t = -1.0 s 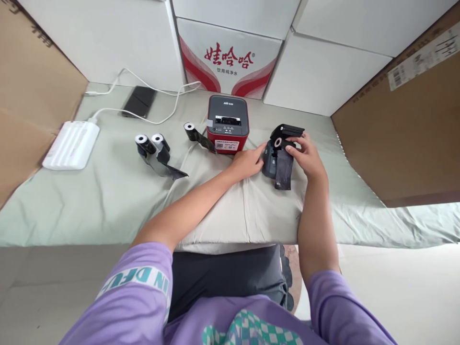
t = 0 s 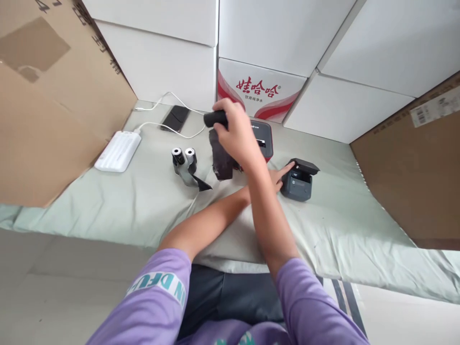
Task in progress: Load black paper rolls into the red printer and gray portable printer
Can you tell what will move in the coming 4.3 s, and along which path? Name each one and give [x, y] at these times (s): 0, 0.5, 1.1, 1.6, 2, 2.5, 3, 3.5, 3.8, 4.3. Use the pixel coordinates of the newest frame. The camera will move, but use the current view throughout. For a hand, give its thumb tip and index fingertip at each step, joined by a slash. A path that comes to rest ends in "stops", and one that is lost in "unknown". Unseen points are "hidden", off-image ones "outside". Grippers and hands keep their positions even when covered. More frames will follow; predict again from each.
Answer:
black paper roll with white core: [216, 119] hidden hidden [207, 156] stops
thin black and white paper roll: [191, 158] [191, 158] [183, 132] [279, 135] [321, 164] [303, 169] [301, 174] [298, 175] hidden hidden
right hand: [223, 127]/[213, 114] [202, 149]/[194, 145] [191, 132]/[185, 126] [292, 137]/[290, 122] [321, 171]/[328, 166] [307, 173]/[307, 167] [302, 173]/[300, 171] [319, 160]/[316, 156] [311, 162]/[306, 162] [306, 174]/[302, 165]

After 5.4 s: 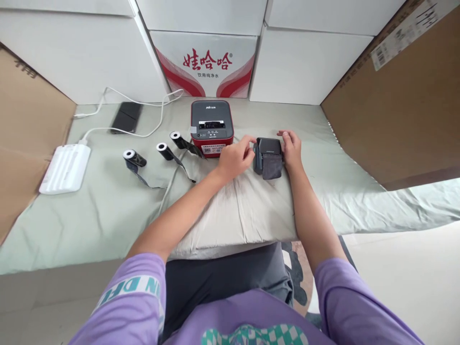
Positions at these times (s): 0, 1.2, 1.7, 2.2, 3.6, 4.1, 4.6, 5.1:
black paper roll with printed tail: [134, 158] [134, 158] [134, 158] [134, 158] [134, 158] [134, 158] [134, 158] [124, 148]
black paper roll with dark core: hidden [212, 123] [211, 121] [142, 87] [147, 121] [150, 130] [153, 139] [153, 139]
left hand: [249, 148]/[255, 140] [199, 132]/[185, 132] [209, 121]/[210, 120] [138, 83]/[141, 79] [140, 100]/[153, 121] unknown

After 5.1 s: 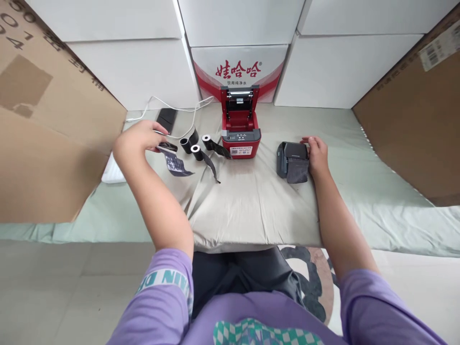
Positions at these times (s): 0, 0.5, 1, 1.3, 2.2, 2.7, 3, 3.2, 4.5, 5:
black paper roll with printed tail: [165, 148] [220, 115] [237, 117] [239, 127] [242, 128] [242, 123] [241, 124] [241, 125] hidden hidden
left hand: [167, 141]/[170, 137] [212, 97]/[221, 108] [239, 120]/[237, 113] [236, 126]/[241, 121] [237, 126]/[242, 125] [240, 126]/[242, 123] unknown

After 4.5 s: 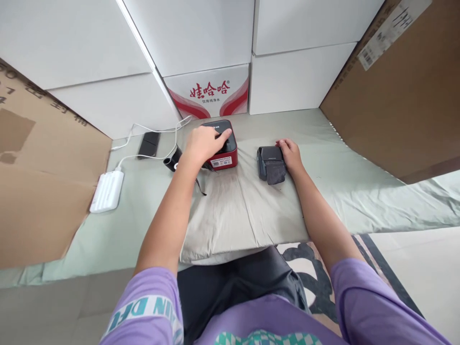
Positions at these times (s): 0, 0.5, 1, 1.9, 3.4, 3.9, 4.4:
black paper roll with printed tail: hidden hidden hidden hidden [204, 124] [156, 180] hidden
left hand: [235, 131]/[225, 142] [242, 148]/[246, 146] [206, 148]/[210, 144] [202, 145]/[201, 139] [205, 132]/[205, 122] [165, 180]/[157, 172] unknown

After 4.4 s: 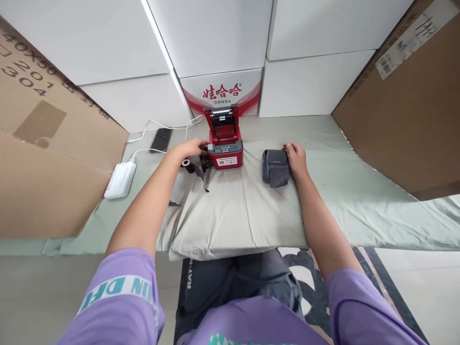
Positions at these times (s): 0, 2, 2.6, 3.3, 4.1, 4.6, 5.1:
right hand: [286, 143]/[282, 148] [220, 127]/[222, 133] [226, 121]/[228, 128] [229, 142]/[230, 130] [278, 142]/[277, 144] [285, 138]/[277, 141] [296, 135]/[287, 145]

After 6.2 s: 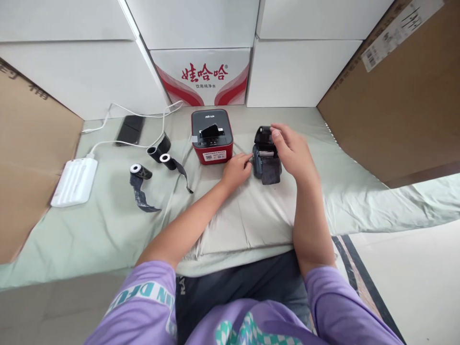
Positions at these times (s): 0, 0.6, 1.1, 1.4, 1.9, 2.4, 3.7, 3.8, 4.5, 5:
black paper roll with white core: [168, 161] [168, 161] [168, 161] [168, 161] [168, 161] [168, 161] [269, 117] [275, 132] [268, 146] [268, 152]
thin black and white paper roll: [266, 153] [265, 152] [269, 149] [269, 152] [271, 129] hidden [192, 165] stops
right hand: [271, 131]/[266, 130] [260, 154]/[264, 150] [271, 147]/[268, 147] [265, 155]/[265, 149] [266, 136]/[268, 129] [189, 154]/[183, 151] [266, 129]/[271, 117] [275, 137]/[278, 128] [271, 151]/[268, 143] [274, 138]/[278, 129]

